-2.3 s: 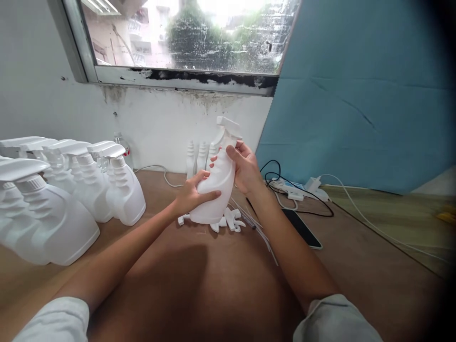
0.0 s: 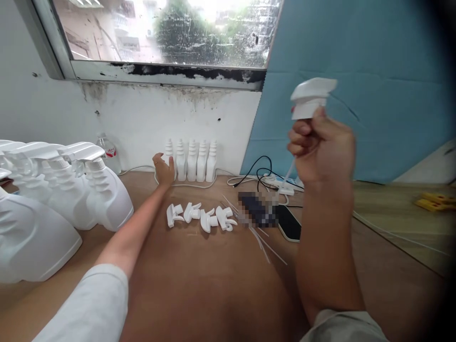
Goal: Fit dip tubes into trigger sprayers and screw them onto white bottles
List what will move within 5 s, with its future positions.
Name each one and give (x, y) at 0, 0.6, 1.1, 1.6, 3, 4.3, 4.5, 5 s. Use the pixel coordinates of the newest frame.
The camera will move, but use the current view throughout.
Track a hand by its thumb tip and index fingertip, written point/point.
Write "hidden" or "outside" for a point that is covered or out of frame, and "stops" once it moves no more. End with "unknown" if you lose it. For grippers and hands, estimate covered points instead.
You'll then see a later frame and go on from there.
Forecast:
white trigger sprayer: (311, 97) (200, 178) (185, 221) (185, 228) (183, 225) (184, 225) (184, 225) (185, 229)
small clear-handled screwdriver: hidden hidden (243, 220) (240, 217) (193, 224) (194, 219) (195, 220) (204, 217)
thin translucent dip tube: (289, 173) (233, 203) (254, 226) hidden hidden hidden hidden hidden
left hand: (173, 158)/(166, 154) (203, 169)/(202, 176) (186, 207)/(190, 214) (190, 210)/(193, 221) (187, 207)/(190, 222) (188, 207)/(189, 224) (189, 208)/(188, 225) (193, 210)/(189, 230)
right hand: (311, 103)/(303, 120) (202, 172)/(211, 185) (226, 188)/(229, 191) (229, 213)/(231, 211) (201, 227)/(209, 233) (199, 217)/(209, 235) (200, 219)/(208, 235) (205, 217)/(223, 227)

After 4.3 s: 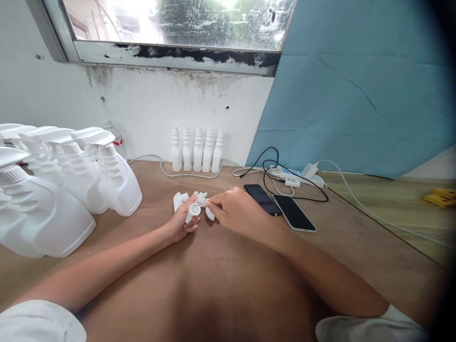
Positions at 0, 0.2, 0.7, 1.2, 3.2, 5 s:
white trigger sprayer: (193, 211) (193, 211) (194, 214) (198, 223) (173, 186) (177, 191)
small clear-handled screwdriver: (205, 204) (206, 206) (216, 202) (213, 212) hidden (245, 212)
left hand: (197, 194)/(197, 211) (197, 195)/(197, 211) (202, 197)/(198, 216) (208, 204)/(206, 216) (175, 183)/(175, 188) unknown
right hand: (209, 203)/(218, 220) (210, 205)/(218, 220) (216, 202)/(234, 212) (216, 208)/(226, 217) unknown

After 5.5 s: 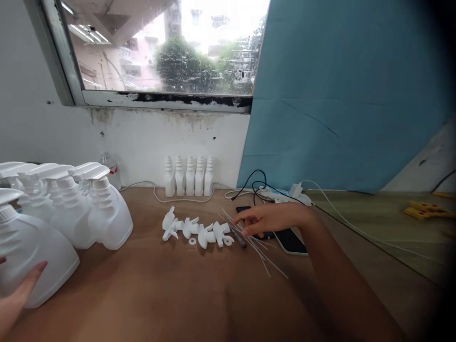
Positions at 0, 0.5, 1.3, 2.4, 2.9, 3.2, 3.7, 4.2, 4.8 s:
white plastic bottle: (71, 259) (138, 262) (187, 269) (150, 151) (161, 174) (162, 178) stops
white trigger sprayer: (103, 203) (185, 207) (198, 178) hidden hidden hidden (211, 202) (194, 253) (194, 250)
thin translucent dip tube: hidden hidden hidden hidden hidden hidden (250, 218) (212, 247) (246, 242)
right hand: (244, 233)/(234, 229) (202, 233)/(194, 217) (220, 201)/(210, 190) unknown

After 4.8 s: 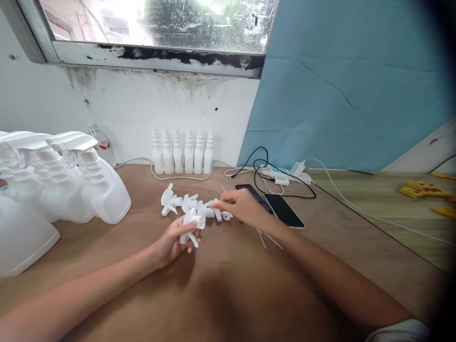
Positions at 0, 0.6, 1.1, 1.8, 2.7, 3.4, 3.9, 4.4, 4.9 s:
white trigger sprayer: (193, 224) (189, 228) (183, 227) (179, 219) (185, 230) (183, 226) (185, 235) (185, 225) (182, 226)
small clear-handled screwdriver: hidden (238, 212) (220, 208) (200, 220) (202, 223) (197, 223) (220, 220) (202, 223) (214, 215)
left hand: (199, 223)/(197, 226) (190, 213)/(195, 224) (187, 207)/(191, 224) (184, 205)/(182, 222) (191, 209)/(188, 226) (188, 207)/(185, 225) (195, 214)/(191, 228) (189, 208)/(186, 225) (187, 209)/(186, 225)
right hand: (212, 204)/(222, 214) (233, 211)/(236, 211) (224, 208)/(218, 213) (214, 224)/(213, 227) (219, 233)/(219, 239) (216, 233)/(204, 229) (214, 222)/(210, 229) (213, 233)/(215, 239) (209, 217)/(205, 222)

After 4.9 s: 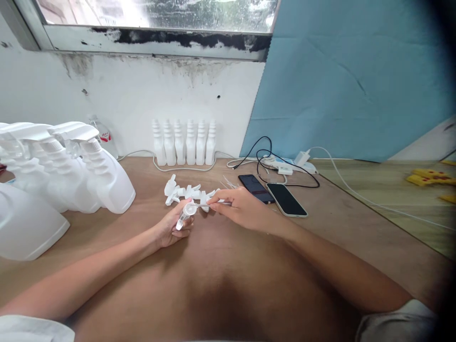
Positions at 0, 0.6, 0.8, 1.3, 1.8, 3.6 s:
white plastic bottle: (26, 221) (26, 221) (26, 221) (26, 221) (26, 221) (125, 216)
white trigger sprayer: (187, 214) (191, 226) (191, 221) (183, 199) (195, 212) (192, 220)
small clear-handled screwdriver: (217, 203) (215, 214) (216, 209) (223, 200) (231, 186) hidden
left hand: (191, 198)/(190, 214) (200, 205)/(197, 220) (200, 202)/(195, 217) (192, 197)/(188, 201) (193, 218)/(200, 210) (122, 237)/(111, 203)
right hand: (213, 205)/(208, 210) (216, 210)/(214, 214) (216, 207)/(215, 212) (220, 200)/(220, 204) (238, 193)/(227, 186) (217, 198)/(198, 183)

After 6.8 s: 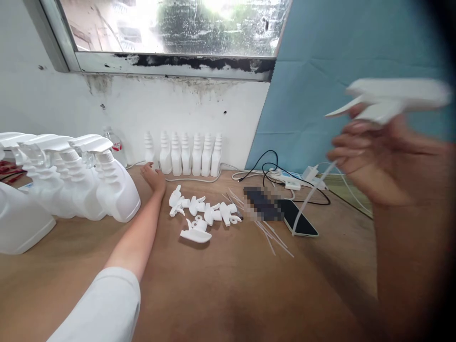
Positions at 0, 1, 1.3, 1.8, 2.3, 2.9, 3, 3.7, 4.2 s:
white trigger sprayer: (388, 100) (211, 189) (203, 236) (202, 238) (196, 236) (198, 231) stops
small clear-handled screwdriver: (239, 212) hidden hidden hidden (238, 192) (237, 219) (233, 221) (233, 240) (240, 228)
thin translucent dip tube: (312, 192) (256, 211) (262, 219) hidden hidden hidden hidden hidden hidden
left hand: (157, 172)/(153, 164) (215, 189)/(211, 191) (201, 231)/(205, 234) (199, 227)/(207, 233) (197, 220)/(205, 233) (196, 217)/(203, 230) (196, 217)/(201, 233) (197, 216)/(200, 238) (198, 220)/(197, 241)
right hand: (384, 116)/(350, 110) (232, 182)/(232, 191) (240, 188)/(240, 184) (246, 212)/(245, 212) (236, 191)/(239, 192) (238, 219)/(233, 223) (235, 223)/(231, 224) (216, 234)/(221, 239) (217, 225)/(233, 233)

